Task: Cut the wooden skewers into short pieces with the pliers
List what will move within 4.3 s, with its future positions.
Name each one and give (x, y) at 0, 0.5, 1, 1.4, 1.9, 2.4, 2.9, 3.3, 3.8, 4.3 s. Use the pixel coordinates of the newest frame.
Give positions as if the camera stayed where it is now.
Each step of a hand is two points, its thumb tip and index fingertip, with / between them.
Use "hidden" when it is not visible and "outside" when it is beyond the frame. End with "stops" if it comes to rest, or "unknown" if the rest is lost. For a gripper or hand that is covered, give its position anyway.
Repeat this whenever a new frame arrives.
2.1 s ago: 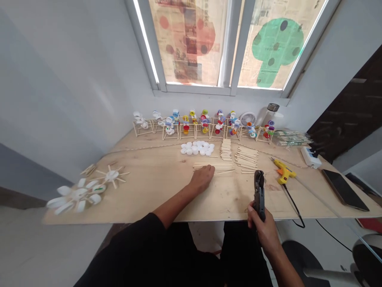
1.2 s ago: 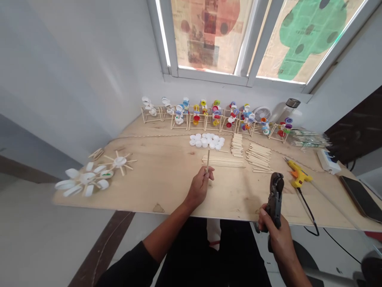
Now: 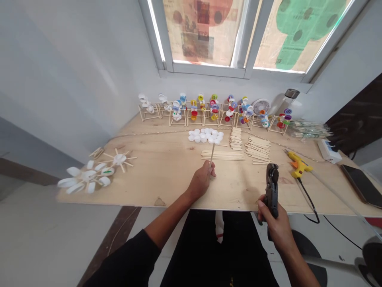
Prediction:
black cutting pliers: (272, 194) (253, 197) (248, 202) (246, 202) (244, 203) (244, 205) (245, 204) (241, 204) (242, 209) (241, 208)
wooden skewer: (212, 156) (231, 167) (244, 181) (257, 183) (255, 186) (255, 187) (256, 186) (253, 186) (256, 191) (255, 190)
left hand: (212, 169)/(214, 171) (226, 184)/(227, 189) (232, 196)/(237, 198) (228, 196)/(231, 203) (229, 197)/(235, 206) (227, 197)/(235, 202) (230, 194)/(236, 187) (232, 192)/(234, 190) (233, 197)/(236, 196) (234, 195)/(238, 195)
right hand: (258, 201)/(258, 202) (247, 210)/(248, 209) (245, 218)/(244, 212) (245, 215)/(246, 206) (245, 217)/(246, 206) (241, 217)/(248, 222) (238, 215)/(242, 223) (235, 216)/(238, 226) (237, 224)/(239, 224) (237, 220)/(239, 225)

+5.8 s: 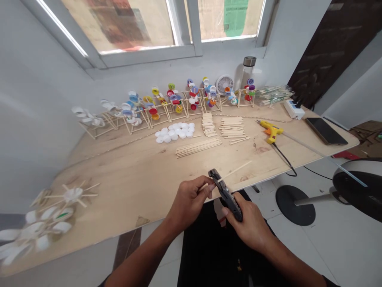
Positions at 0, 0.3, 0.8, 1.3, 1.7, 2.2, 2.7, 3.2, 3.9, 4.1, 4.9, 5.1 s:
black cutting pliers: (226, 195) (225, 192) (226, 192) (224, 191) (226, 195) (224, 192) (224, 194) (223, 193) (223, 192) (224, 192) (219, 189) (220, 189)
wooden skewer: (230, 173) (228, 170) (228, 171) (227, 172) (229, 175) (227, 173) (227, 172) (226, 173) (227, 171) (227, 170) (221, 168) (221, 168)
left hand: (212, 186)/(215, 193) (210, 185)/(215, 183) (211, 183)/(211, 192) (207, 186)/(213, 183) (211, 185)/(210, 198) (207, 188)/(213, 185) (209, 185)/(207, 199) (206, 185)/(211, 190) (204, 187)/(211, 185) (206, 184)/(208, 194) (200, 180)/(199, 193) (200, 180)/(196, 194)
right hand: (226, 210)/(227, 207) (224, 205)/(228, 207) (226, 207)/(228, 204) (223, 206)/(223, 201) (226, 209)/(225, 204) (223, 207)/(224, 205) (224, 207)/(226, 208) (223, 208)/(220, 197) (221, 206)/(224, 206) (223, 207)/(227, 209) (218, 203)/(224, 205) (218, 203)/(224, 206)

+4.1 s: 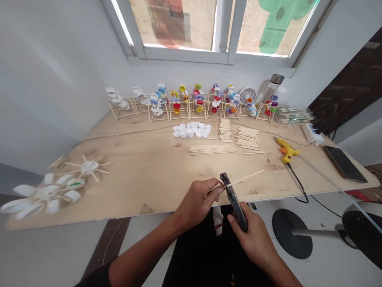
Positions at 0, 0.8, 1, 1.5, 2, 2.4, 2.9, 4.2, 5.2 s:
black cutting pliers: (234, 202) (230, 197) (231, 198) (230, 189) (227, 193) (227, 198) (231, 215) (248, 215) (250, 216)
wooden skewer: (241, 180) (236, 176) (237, 176) (233, 168) (227, 175) (227, 175) (227, 175) hidden hidden
left hand: (222, 189)/(221, 200) (217, 183)/(214, 197) (218, 183)/(212, 196) (215, 176)/(216, 185) (212, 157)/(209, 161) (227, 168)/(222, 171) (233, 176)/(229, 172) (212, 165)/(209, 158) (215, 169)/(215, 172)
right hand: (231, 216)/(235, 220) (227, 211)/(232, 215) (227, 211)/(233, 216) (228, 202)/(232, 208) (225, 210)/(224, 215) (225, 215)/(223, 223) (236, 238)/(236, 238) (248, 235)/(243, 233) (248, 234)/(244, 233)

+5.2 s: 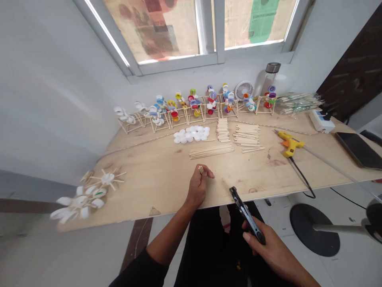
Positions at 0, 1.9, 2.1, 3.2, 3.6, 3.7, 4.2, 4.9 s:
black cutting pliers: (247, 215) hidden (241, 206) (235, 182) (231, 180) (232, 180) (232, 176) (227, 157)
wooden skewer: hidden hidden (208, 151) (183, 143) (187, 153) (190, 155) (195, 154) (217, 179)
left hand: (208, 172)/(210, 174) (205, 158)/(207, 158) (200, 159)/(202, 161) (194, 159)/(198, 160) (197, 165)/(201, 164) (199, 167)/(202, 166) (202, 168)/(206, 170) (223, 180)/(223, 188)

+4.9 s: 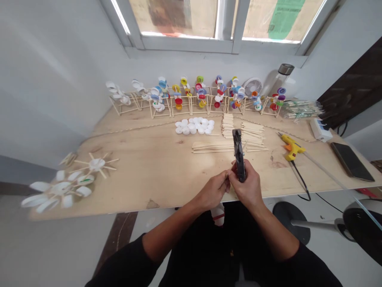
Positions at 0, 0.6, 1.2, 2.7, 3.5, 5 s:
black cutting pliers: (239, 155) (245, 152) (255, 162) (243, 179) (243, 178) (242, 173)
wooden skewer: (227, 177) (229, 173) (205, 150) (232, 153) (232, 165) (237, 158)
left hand: (234, 179)/(232, 187) (231, 176)/(231, 184) (213, 167)/(216, 167) (220, 172)/(218, 183) (220, 176)/(218, 181) (222, 164)/(219, 170)
right hand: (231, 173)/(232, 166) (234, 169)/(236, 166) (240, 178)/(243, 170) (239, 192)/(238, 183) (238, 194)/(236, 187) (235, 185)/(240, 192)

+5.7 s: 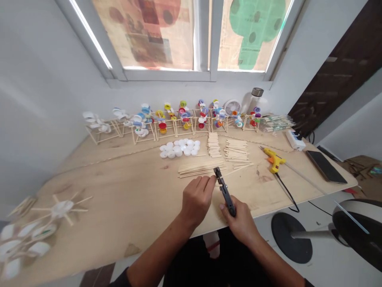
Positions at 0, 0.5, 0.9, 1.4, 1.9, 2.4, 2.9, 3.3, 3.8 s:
black cutting pliers: (225, 192) (228, 197) (228, 200) (227, 205) (226, 209) (227, 208) (228, 206) (225, 202) (226, 203)
wooden skewer: (230, 174) (232, 178) (233, 180) (235, 188) (236, 194) (238, 195) (238, 192) (234, 183) (233, 187)
left hand: (213, 184)/(216, 179) (214, 187)/(217, 180) (213, 191)/(217, 183) (212, 197)/(217, 190) (210, 202)/(216, 198) (209, 204)/(216, 203) (211, 201)/(216, 201) (209, 193)/(214, 193) (211, 194)/(209, 206)
right hand: (221, 205)/(228, 213) (222, 215)/(226, 218) (224, 217)/(225, 215) (225, 220)/(226, 215) (225, 222)/(226, 211) (229, 219)/(228, 207) (228, 219)/(230, 213) (224, 214)/(229, 216) (225, 216)/(228, 213)

